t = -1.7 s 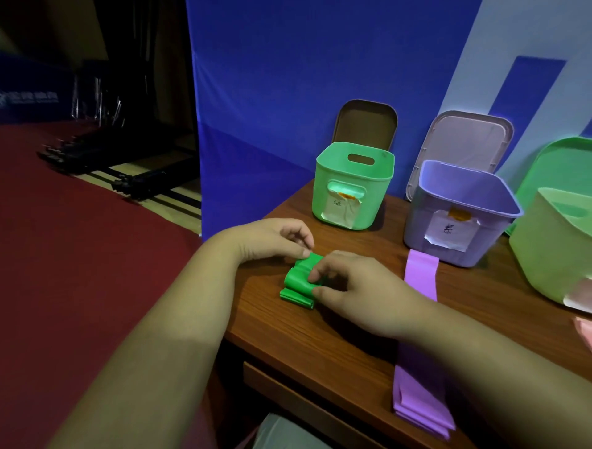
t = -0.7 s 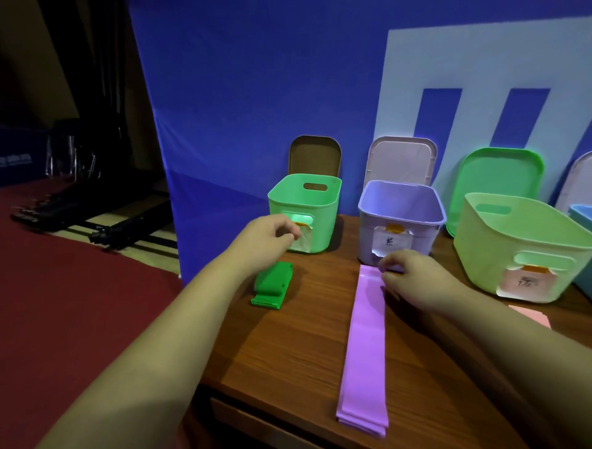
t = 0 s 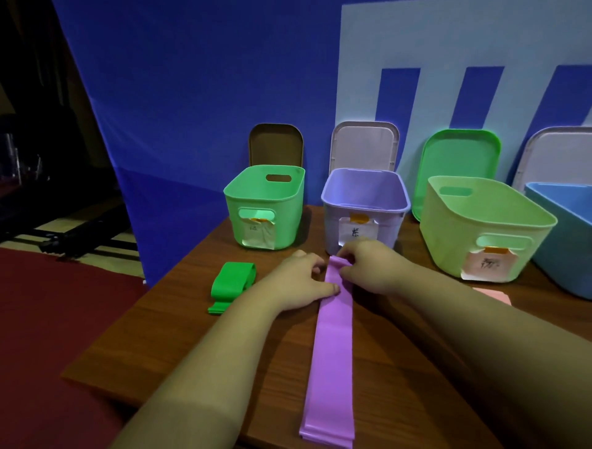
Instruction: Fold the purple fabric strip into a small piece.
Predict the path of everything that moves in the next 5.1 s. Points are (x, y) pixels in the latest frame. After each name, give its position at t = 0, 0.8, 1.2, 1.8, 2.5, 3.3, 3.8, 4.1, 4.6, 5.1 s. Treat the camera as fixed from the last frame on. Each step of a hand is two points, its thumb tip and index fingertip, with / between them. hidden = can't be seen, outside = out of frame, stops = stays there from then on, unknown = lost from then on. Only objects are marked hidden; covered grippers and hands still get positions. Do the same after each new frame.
purple fabric strip: (333, 343) (333, 330) (331, 339) (330, 341) (333, 335) (340, 296) (334, 314) (334, 313) (343, 292) (349, 283)
left hand: (338, 288)/(327, 263) (328, 280)/(328, 277) (326, 285)/(328, 278) (323, 287)/(327, 280) (332, 282)/(333, 276) (337, 293)/(339, 266) (324, 302)/(339, 285) (317, 288)/(337, 279) (333, 271)/(342, 266) (339, 255)/(343, 254)
right hand: (343, 269)/(340, 260) (341, 277)/(335, 267) (332, 311)/(323, 302) (331, 318)/(322, 307) (342, 289)/(351, 277) (349, 267)/(349, 250) (344, 339)/(329, 300) (342, 337)/(324, 297) (357, 319)/(347, 298) (365, 301)/(357, 267)

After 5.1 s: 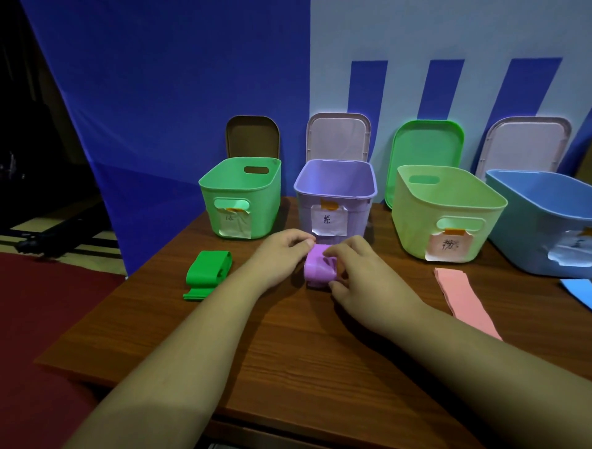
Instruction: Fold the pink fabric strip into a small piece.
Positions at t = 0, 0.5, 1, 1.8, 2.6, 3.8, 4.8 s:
pink fabric strip: (471, 310) (471, 310) (471, 310) (525, 359) (521, 347) (506, 359) (478, 302)
left hand: (310, 241)/(315, 240) (305, 232)/(313, 231) (432, 273)/(435, 273) (449, 282)/(447, 267) (439, 274)/(444, 273) (439, 283)/(445, 282) (439, 280)/(441, 274)
right hand: (332, 282)/(326, 251) (360, 276)/(359, 254) (471, 264)/(469, 274) (461, 277)/(455, 268) (480, 264)/(479, 261) (480, 285)/(481, 292) (483, 269)/(487, 261)

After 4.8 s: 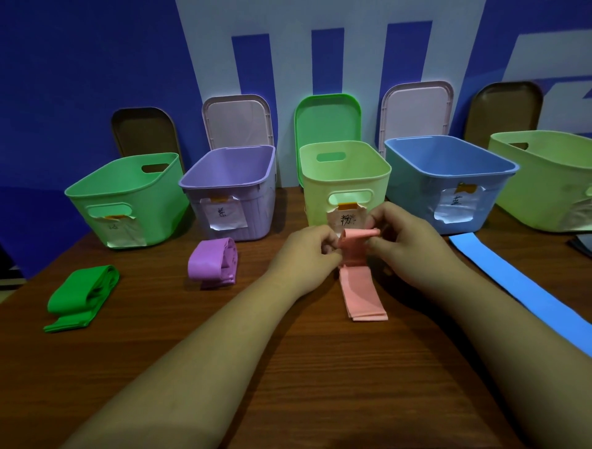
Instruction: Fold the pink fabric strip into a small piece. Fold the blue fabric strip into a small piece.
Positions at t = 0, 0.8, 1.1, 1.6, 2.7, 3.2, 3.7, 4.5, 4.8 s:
pink fabric strip: (359, 275) (363, 291) (363, 292) (363, 290) (353, 270) stops
blue fabric strip: (527, 292) (527, 292) (527, 292) (527, 292) outside outside outside outside outside
left hand: (337, 256)/(337, 251) (338, 273)/(345, 263) (337, 276)/(345, 267) (353, 268)/(353, 264) (477, 244)/(446, 247) (472, 249)/(465, 233) (500, 256)/(475, 245) (511, 276)/(523, 269) (508, 279)/(526, 272)
right hand: (368, 239)/(367, 232) (370, 297)/(362, 279) (372, 306)/(363, 290) (372, 255)/(373, 269) (494, 234)/(496, 241) (489, 242)/(480, 228) (503, 239)/(504, 234) (590, 315)/(576, 304) outside/(573, 323)

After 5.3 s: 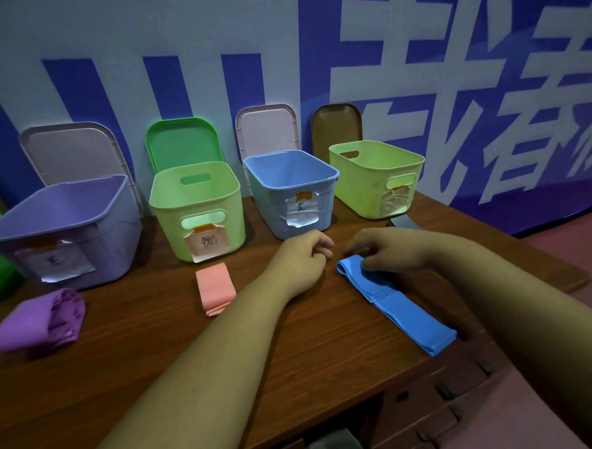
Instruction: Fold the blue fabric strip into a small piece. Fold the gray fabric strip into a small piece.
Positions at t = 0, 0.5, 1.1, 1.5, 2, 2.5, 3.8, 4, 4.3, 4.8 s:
blue fabric strip: (394, 304) (367, 279) (374, 280) (374, 287) (357, 271) (333, 258) stops
gray fabric strip: (404, 223) (404, 223) (404, 223) (404, 223) (404, 223) (404, 223) (461, 270) (465, 270) (476, 271) (482, 277)
left hand: (320, 254)/(332, 243) (349, 258)/(335, 239) (356, 272)/(359, 256) (351, 275)/(368, 267) (344, 253)/(340, 244) (316, 240)/(313, 237) (412, 222)/(397, 212) (415, 229)/(405, 210) (432, 238)/(422, 219) (426, 239)/(439, 228)
right hand: (359, 264)/(343, 251) (351, 235)/(346, 228) (384, 264)/(370, 254) (401, 306)/(374, 289) (387, 311)/(366, 275) (354, 292)/(343, 253) (414, 218)/(398, 206) (421, 214)/(407, 209) (445, 213)/(435, 208) (470, 252)/(444, 241)

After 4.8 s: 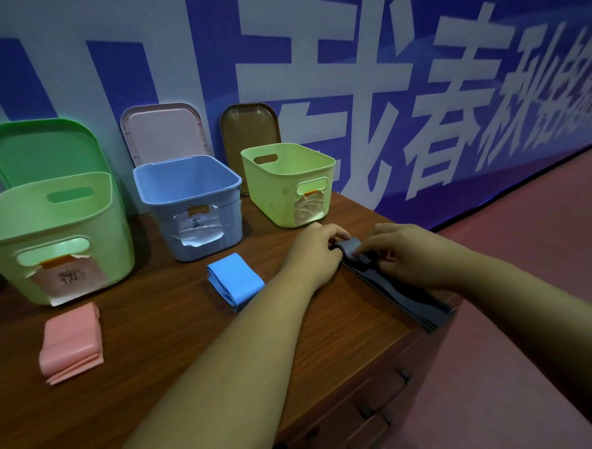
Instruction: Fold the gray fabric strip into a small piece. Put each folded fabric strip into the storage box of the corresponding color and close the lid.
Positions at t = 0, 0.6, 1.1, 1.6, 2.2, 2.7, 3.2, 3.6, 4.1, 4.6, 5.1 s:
gray fabric strip: (390, 284) (394, 284) (392, 284) (391, 282) (353, 247) (366, 259) (358, 255) (345, 240) (338, 235) (355, 231) (355, 231)
left hand: (338, 247)/(350, 235) (342, 248)/(351, 232) (328, 249)/(333, 233) (325, 247)/(327, 233) (336, 236)/(333, 224) (346, 251)/(356, 239) (333, 256)/(340, 233) (317, 235)/(325, 222) (313, 240)/(307, 222) (236, 236)/(248, 235) (215, 217)/(224, 223)
right hand: (378, 259)/(354, 248) (354, 240)/(361, 241) (349, 248)/(337, 235) (349, 249)/(335, 240) (349, 222)/(338, 207) (383, 263)/(362, 240) (363, 278)/(358, 252) (352, 256)/(349, 231) (345, 254)/(340, 220) (275, 232)/(271, 229) (268, 225)/(264, 224)

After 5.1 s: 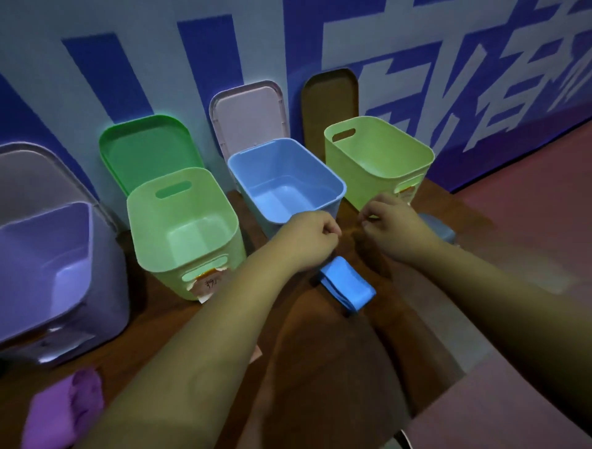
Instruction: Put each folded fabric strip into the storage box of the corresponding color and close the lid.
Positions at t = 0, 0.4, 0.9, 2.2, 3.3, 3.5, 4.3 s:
gray fabric strip: (438, 228) (433, 231) (427, 235) (452, 154) (380, 179) stops
left hand: (332, 232)/(339, 236) (384, 204)/(390, 210) (425, 214)/(408, 206) (429, 206)/(417, 206) (371, 168)/(368, 171) (347, 127)/(349, 132) (324, 81)/(323, 75)
right hand: (370, 229)/(365, 226) (426, 192)/(413, 197) (439, 222)/(446, 223) (472, 153)/(461, 142) (376, 169)/(367, 168) (364, 126)/(355, 127) (360, 60)/(352, 70)

